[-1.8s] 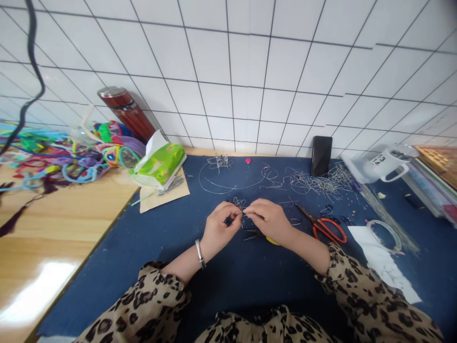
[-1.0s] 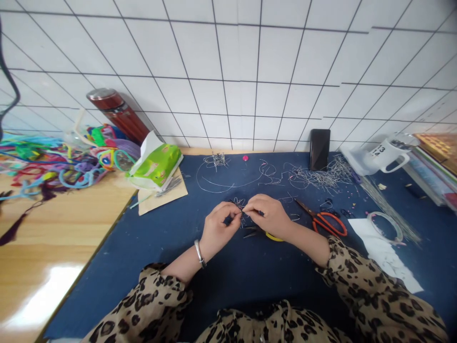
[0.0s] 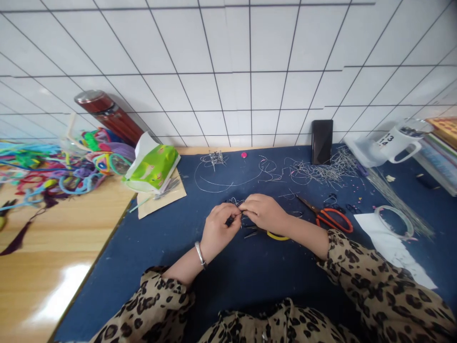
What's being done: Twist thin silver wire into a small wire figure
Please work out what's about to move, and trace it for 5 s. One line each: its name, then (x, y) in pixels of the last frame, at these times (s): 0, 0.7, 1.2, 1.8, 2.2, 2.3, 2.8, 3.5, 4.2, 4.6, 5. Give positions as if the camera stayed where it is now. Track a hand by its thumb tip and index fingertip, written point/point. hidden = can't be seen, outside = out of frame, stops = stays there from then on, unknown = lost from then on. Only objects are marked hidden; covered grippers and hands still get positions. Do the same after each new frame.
small silver wire figure: (238, 209) (241, 218) (241, 218) (238, 218) (237, 218) (239, 221) (225, 221) (235, 227) stops
left hand: (237, 216)/(240, 218) (237, 214)/(241, 213) (238, 214)/(241, 214) (231, 212)/(234, 216) (227, 212)/(229, 219) (232, 216)/(234, 224) (225, 207)/(227, 214) (234, 217)/(240, 222) stops
right hand: (245, 211)/(239, 212) (248, 210)/(245, 214) (245, 211)/(243, 213) (247, 211)/(245, 214) (249, 212)/(248, 216) (248, 214)/(247, 219) (251, 213)/(250, 216) (245, 214)/(245, 216) (251, 214)/(249, 217) (247, 214)/(245, 217) (246, 213)/(244, 216)

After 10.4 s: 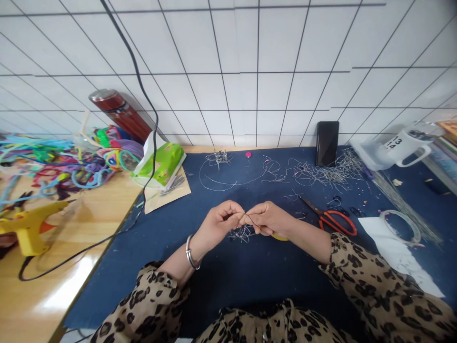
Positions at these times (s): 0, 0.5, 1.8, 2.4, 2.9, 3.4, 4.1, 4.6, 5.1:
left hand: (243, 214)/(242, 216) (240, 215)/(236, 210) (245, 215)/(251, 216) (247, 221)/(249, 223) (247, 219)/(247, 219) (244, 218)/(244, 217) (244, 217)/(246, 211) (245, 216)/(249, 213) (244, 222)/(248, 222)
right hand: (247, 217)/(243, 221) (245, 216)/(238, 211) (249, 219)/(250, 221) (254, 220)/(254, 225) (256, 217)/(255, 221) (252, 211)/(253, 212) (255, 209)/(254, 210) (247, 217)/(247, 219) (249, 215)/(251, 217)

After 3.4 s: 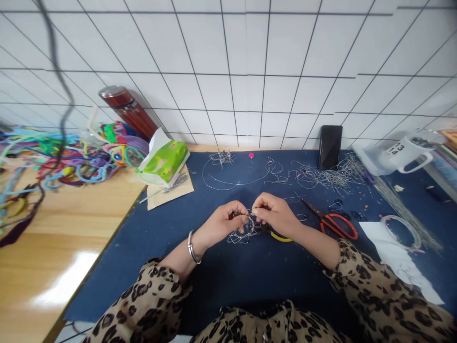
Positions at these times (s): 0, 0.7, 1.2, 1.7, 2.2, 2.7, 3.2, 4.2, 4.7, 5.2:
small silver wire figure: (245, 229) (246, 226) (246, 225) (250, 226) (251, 224) (249, 226) (245, 224) (249, 214) (250, 217) (251, 222)
left hand: (247, 218)/(247, 216) (247, 217)/(249, 210) (248, 216)/(252, 213) (247, 221)/(251, 222) (247, 220)/(252, 220) (247, 218)/(249, 219) (243, 211)/(247, 213) (241, 229)/(247, 196) (240, 211)/(247, 202) (246, 217)/(249, 211)
right hand: (256, 211)/(256, 212) (258, 209)/(257, 210) (250, 217)/(250, 219) (253, 214)/(255, 216) (259, 210)/(261, 211) (258, 207)/(259, 208) (250, 210)/(250, 210) (257, 199)/(259, 199) (257, 201)/(259, 202) (255, 206)/(256, 207)

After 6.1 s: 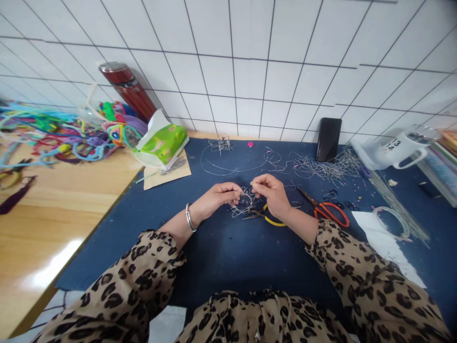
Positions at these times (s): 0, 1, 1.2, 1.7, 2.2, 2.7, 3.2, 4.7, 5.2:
small silver wire figure: (243, 203) (244, 203) (243, 201) (244, 202) (240, 194) (242, 185) (243, 184) (244, 180) (244, 178)
left hand: (240, 194)/(243, 193) (240, 193)/(243, 192) (240, 193)/(243, 192) (240, 192)/(243, 194) (236, 185)/(239, 185) (234, 183)/(232, 184) (243, 192)/(242, 194) (241, 190)/(241, 185) (240, 190)/(238, 182)
right hand: (254, 185)/(255, 186) (250, 187)/(251, 188) (251, 188)/(251, 188) (251, 186)/(250, 189) (251, 189)/(248, 195) (250, 189)/(250, 191) (249, 192)/(248, 192) (251, 187)/(249, 188) (252, 187)/(250, 187)

